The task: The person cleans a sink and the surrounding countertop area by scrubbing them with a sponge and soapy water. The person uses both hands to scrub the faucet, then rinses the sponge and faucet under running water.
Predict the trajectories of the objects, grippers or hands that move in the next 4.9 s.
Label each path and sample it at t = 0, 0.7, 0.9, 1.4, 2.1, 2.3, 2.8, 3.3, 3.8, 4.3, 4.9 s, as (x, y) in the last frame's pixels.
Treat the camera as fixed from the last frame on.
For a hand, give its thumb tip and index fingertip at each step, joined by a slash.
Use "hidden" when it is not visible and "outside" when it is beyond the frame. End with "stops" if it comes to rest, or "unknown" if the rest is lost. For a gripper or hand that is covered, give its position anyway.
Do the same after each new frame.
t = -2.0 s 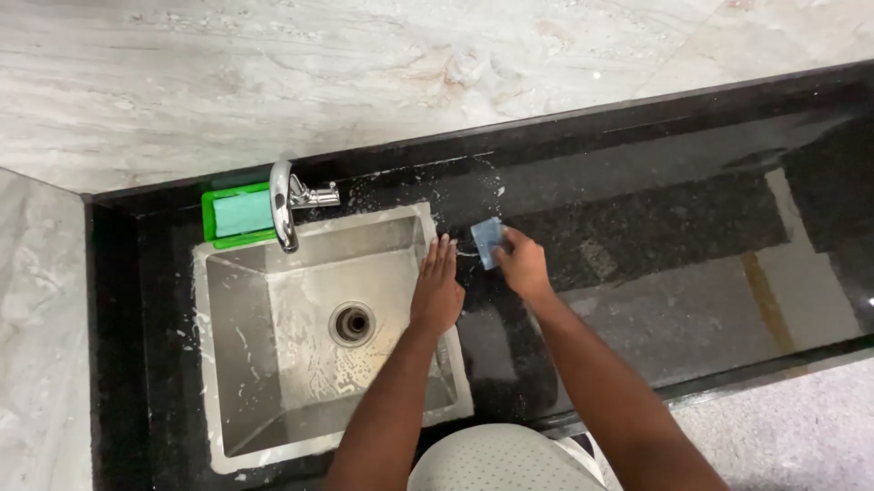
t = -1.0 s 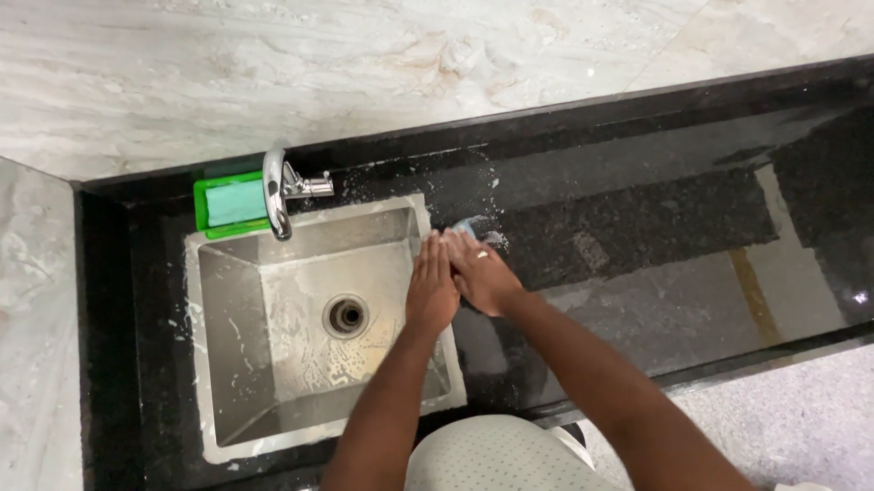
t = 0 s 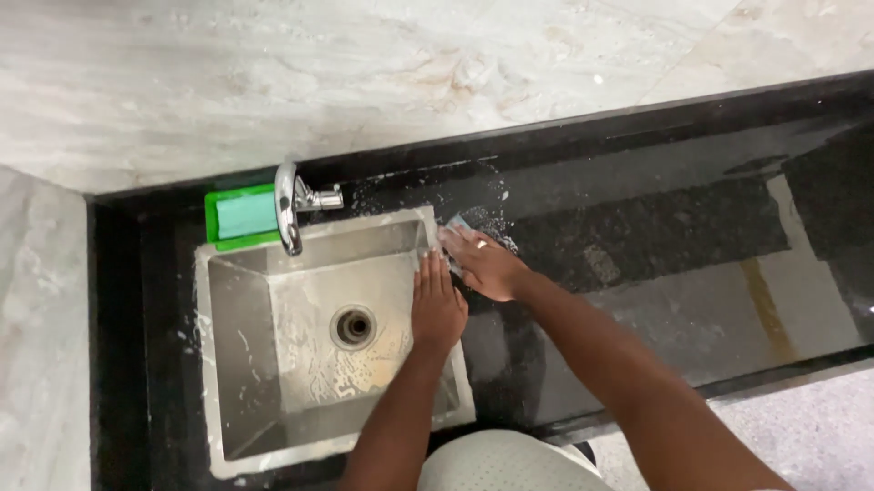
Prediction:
blue scrub sponge: (456, 230) (467, 189) (464, 197) (468, 245) (479, 279) (487, 266) (462, 289) (483, 289) (471, 321) (478, 318) (488, 343)
left hand: (456, 289)/(438, 255) (458, 278)/(441, 242) (457, 276)/(441, 241) (457, 277)/(443, 248) (460, 308)/(449, 280) (459, 315)/(449, 287) (447, 332)/(442, 300) (449, 337)/(443, 305) (450, 335)/(443, 309) (444, 347)/(448, 320) (444, 350)/(445, 323)
right hand: (470, 267)/(449, 231) (455, 230)/(450, 184) (464, 239)/(447, 194) (469, 292)/(453, 248) (487, 325)/(467, 280) (485, 313)/(471, 268) (478, 337)/(450, 299) (480, 336)/(469, 289) (491, 371)/(462, 333) (495, 369)/(467, 324) (505, 391)/(478, 353)

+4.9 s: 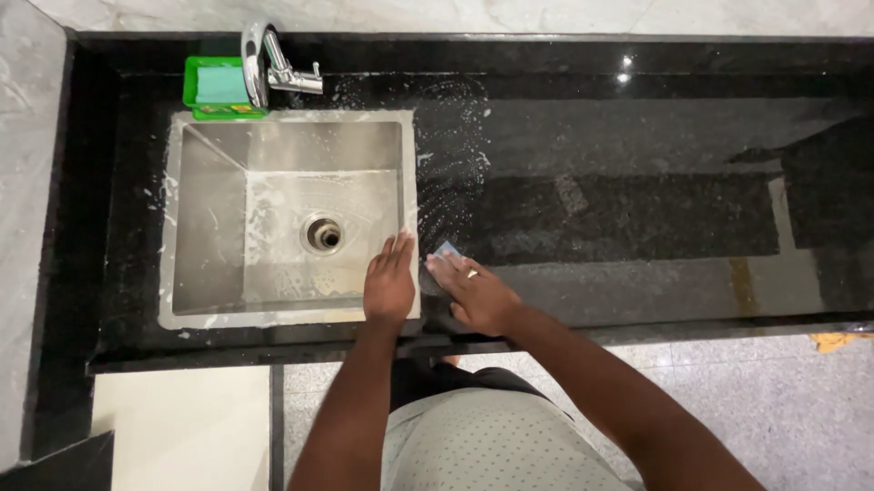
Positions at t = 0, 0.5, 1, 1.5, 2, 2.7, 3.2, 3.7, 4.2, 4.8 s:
blue scrub sponge: (445, 256) (439, 295) (482, 277) (472, 276) (482, 245) (483, 205) (483, 185) (481, 152) (483, 110) (484, 109)
left hand: (403, 264)/(408, 236) (402, 267)/(407, 237) (409, 267)/(409, 241) (433, 261)/(416, 234) (445, 251)/(436, 224) (449, 244)/(442, 213) (457, 226)/(444, 192) (460, 217)/(446, 184) (460, 204)/(441, 169) (460, 185)/(439, 151)
right hand: (455, 307)/(432, 263) (454, 350)/(427, 308) (482, 328)/(468, 282) (472, 335)/(460, 283) (481, 297)/(469, 250) (475, 254)/(468, 206) (475, 235)/(469, 188) (466, 201)/(468, 151) (466, 157)/(467, 109) (473, 157)/(470, 110)

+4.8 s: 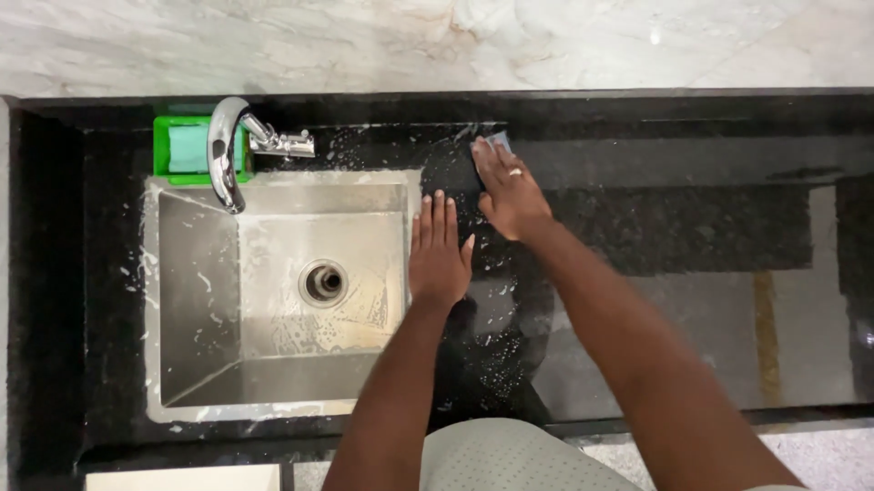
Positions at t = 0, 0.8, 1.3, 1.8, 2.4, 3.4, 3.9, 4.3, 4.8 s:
blue scrub sponge: (496, 146) (490, 210) (492, 231) (485, 246) (471, 247) (463, 263) (469, 266) (454, 272) (452, 278)
left hand: (471, 236)/(447, 198) (470, 240)/(453, 204) (482, 252)/(484, 219) (484, 279)/(498, 250) (487, 277)/(484, 246) (460, 285)/(472, 255) (474, 290)/(485, 255) (461, 291)/(464, 254) (456, 295)/(459, 260)
right hand: (484, 198)/(480, 147) (485, 265)/(475, 214) (520, 250)/(523, 207) (530, 258)/(520, 222) (526, 258)/(515, 227) (517, 275)/(511, 246) (517, 275)/(513, 248) (518, 282)/(511, 254) (513, 304)/(504, 275)

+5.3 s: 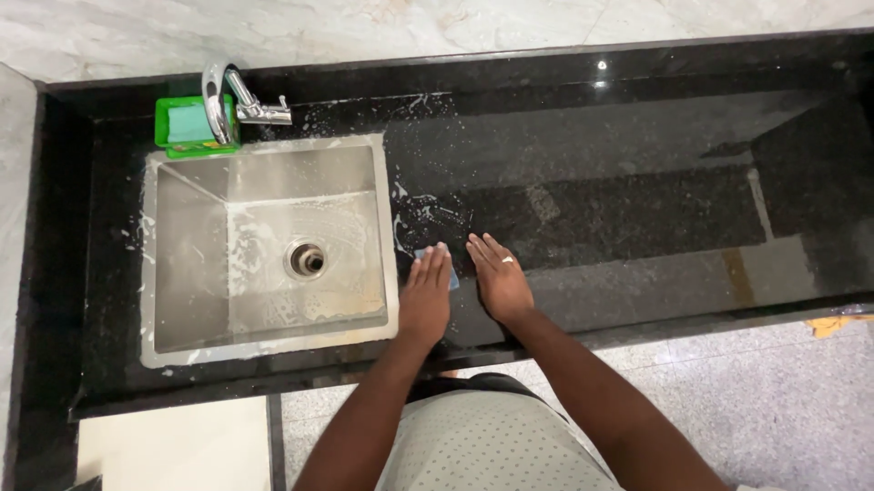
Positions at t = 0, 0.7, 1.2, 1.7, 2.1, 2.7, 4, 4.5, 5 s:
blue scrub sponge: (437, 269) (445, 285) (449, 303) (435, 317) (420, 308) (405, 262) (391, 308) (400, 300) (398, 332)
left hand: (447, 282)/(445, 253) (454, 301)/(453, 268) (457, 319)/(456, 288) (437, 338)/(440, 307) (421, 325)/(425, 298) (385, 327)/(378, 293) (371, 315)/(374, 283) (369, 314)/(379, 290) (364, 317)/(378, 303)
right hand: (479, 268)/(470, 244) (486, 273)/(470, 250) (486, 274)/(471, 252) (483, 274)/(471, 253) (451, 307)/(441, 294) (424, 287)/(401, 262) (399, 327)/(392, 300) (408, 317)/(400, 311) (405, 354)/(403, 334)

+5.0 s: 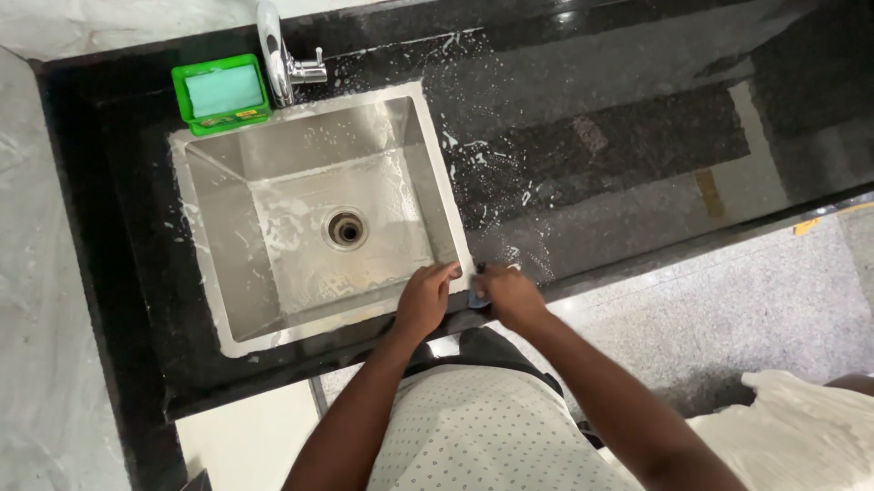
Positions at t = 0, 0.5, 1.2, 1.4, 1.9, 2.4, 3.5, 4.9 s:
blue scrub sponge: (478, 291) (449, 289) (393, 309) (407, 312) (393, 322) (355, 347) (319, 356) (227, 385)
left hand: (446, 280)/(458, 264) (421, 287)/(430, 272) (363, 310)/(367, 291) (357, 314)/(359, 298) (351, 317)/(346, 294) (308, 374)/(296, 361) (283, 385)/(292, 383) (265, 401)/(206, 413)
right hand: (488, 311)/(484, 292) (469, 303)/(456, 294) (407, 323)/(391, 305) (430, 323)/(419, 319) (408, 331)/(398, 317) (378, 358)/(352, 363) (334, 368)/(307, 347) (258, 386)/(219, 388)

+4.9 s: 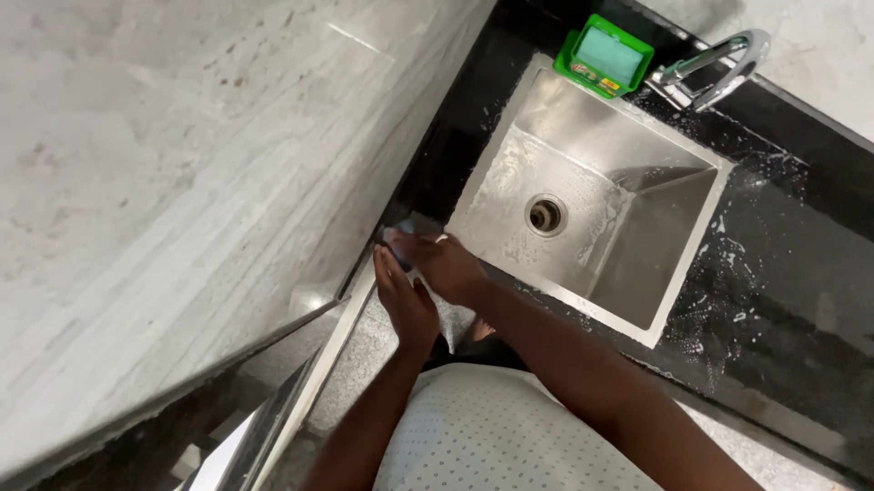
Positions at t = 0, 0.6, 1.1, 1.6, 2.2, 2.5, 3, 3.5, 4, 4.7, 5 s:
blue scrub sponge: (400, 240) (451, 240) (471, 263) (507, 279) (424, 241) (401, 222) (395, 194) (392, 203) (384, 226) (397, 204) (410, 186)
left hand: (416, 280)/(385, 248) (422, 280)/(419, 250) (447, 279)/(447, 262) (449, 273)/(445, 260) (381, 259)/(378, 266) (355, 252)/(367, 245) (357, 263)/(372, 262) (356, 268)/(366, 274) (349, 270)/(365, 274) (361, 253)/(353, 275) (414, 230)/(380, 215)
right hand: (417, 264)/(394, 236) (450, 309)/(447, 246) (466, 337)/(468, 265) (488, 359)/(501, 284) (439, 287)/(422, 247) (428, 254)/(400, 229) (416, 232)/(396, 213) (418, 225)/(391, 216) (411, 255)/(383, 242) (425, 226)/(396, 216) (435, 214)/(409, 197)

